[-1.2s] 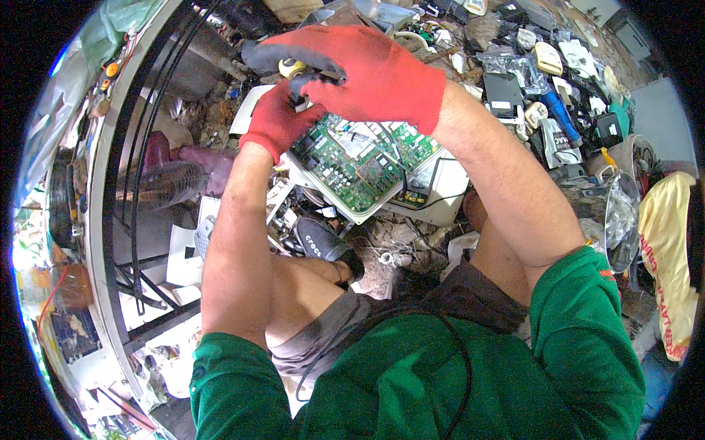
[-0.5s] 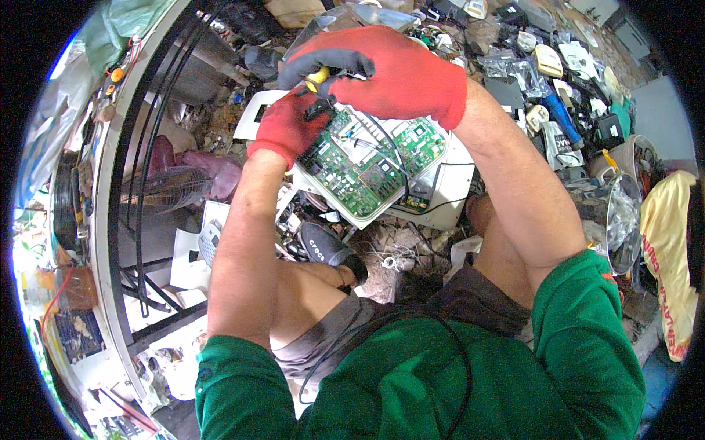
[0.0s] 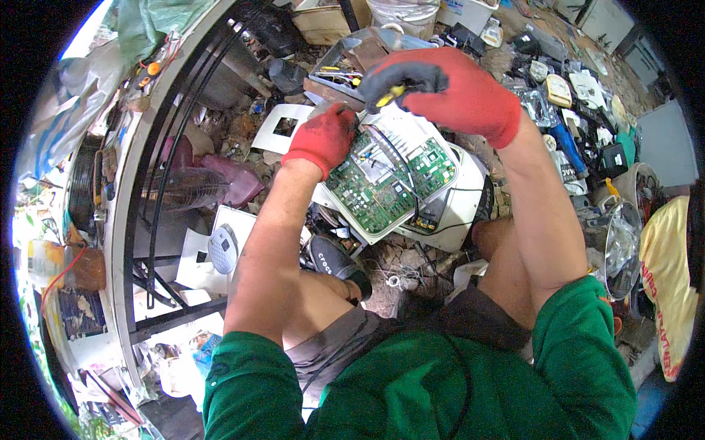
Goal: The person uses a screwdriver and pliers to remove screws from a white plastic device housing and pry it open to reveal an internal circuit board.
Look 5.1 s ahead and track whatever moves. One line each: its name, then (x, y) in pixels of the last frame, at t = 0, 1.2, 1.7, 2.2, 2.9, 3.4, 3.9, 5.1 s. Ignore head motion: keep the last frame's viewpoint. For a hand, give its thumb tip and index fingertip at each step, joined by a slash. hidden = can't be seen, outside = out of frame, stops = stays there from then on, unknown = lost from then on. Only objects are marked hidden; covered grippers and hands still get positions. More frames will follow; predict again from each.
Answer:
yellow-handled pliers: (388, 97) (419, 54) (389, 50) (386, 94) (368, 110) (365, 117) (363, 120) (372, 150)
white plastic housing with green circuit board: (388, 176) (388, 176) (388, 176) (365, 187) (366, 189) (363, 191) (357, 193) (326, 213)
left hand: (351, 131)/(346, 120) (320, 67)/(312, 61) (319, 125)/(318, 97) (359, 162)/(365, 122) (337, 165)/(350, 133) (340, 165)/(344, 126) (346, 164)/(356, 131) (348, 159)/(363, 123)
right hand: (411, 102)/(376, 86) (438, 64)/(416, 38) (405, 67)/(380, 27) (406, 102)/(375, 78) (392, 111)/(362, 88) (383, 124)/(355, 97) (389, 126)/(358, 97) (383, 157)/(355, 127)

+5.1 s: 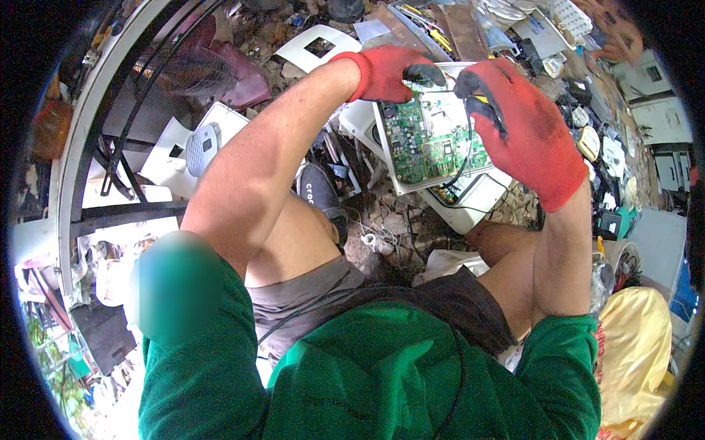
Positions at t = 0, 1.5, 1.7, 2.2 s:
yellow-handled pliers: (477, 99) hidden (468, 86) hidden
left hand: (411, 96)/(442, 72) (435, 67)/(417, 63) stops
right hand: (481, 112)/(475, 69) (485, 99)/(489, 96) (474, 92)/(480, 85) (466, 99)/(473, 92)

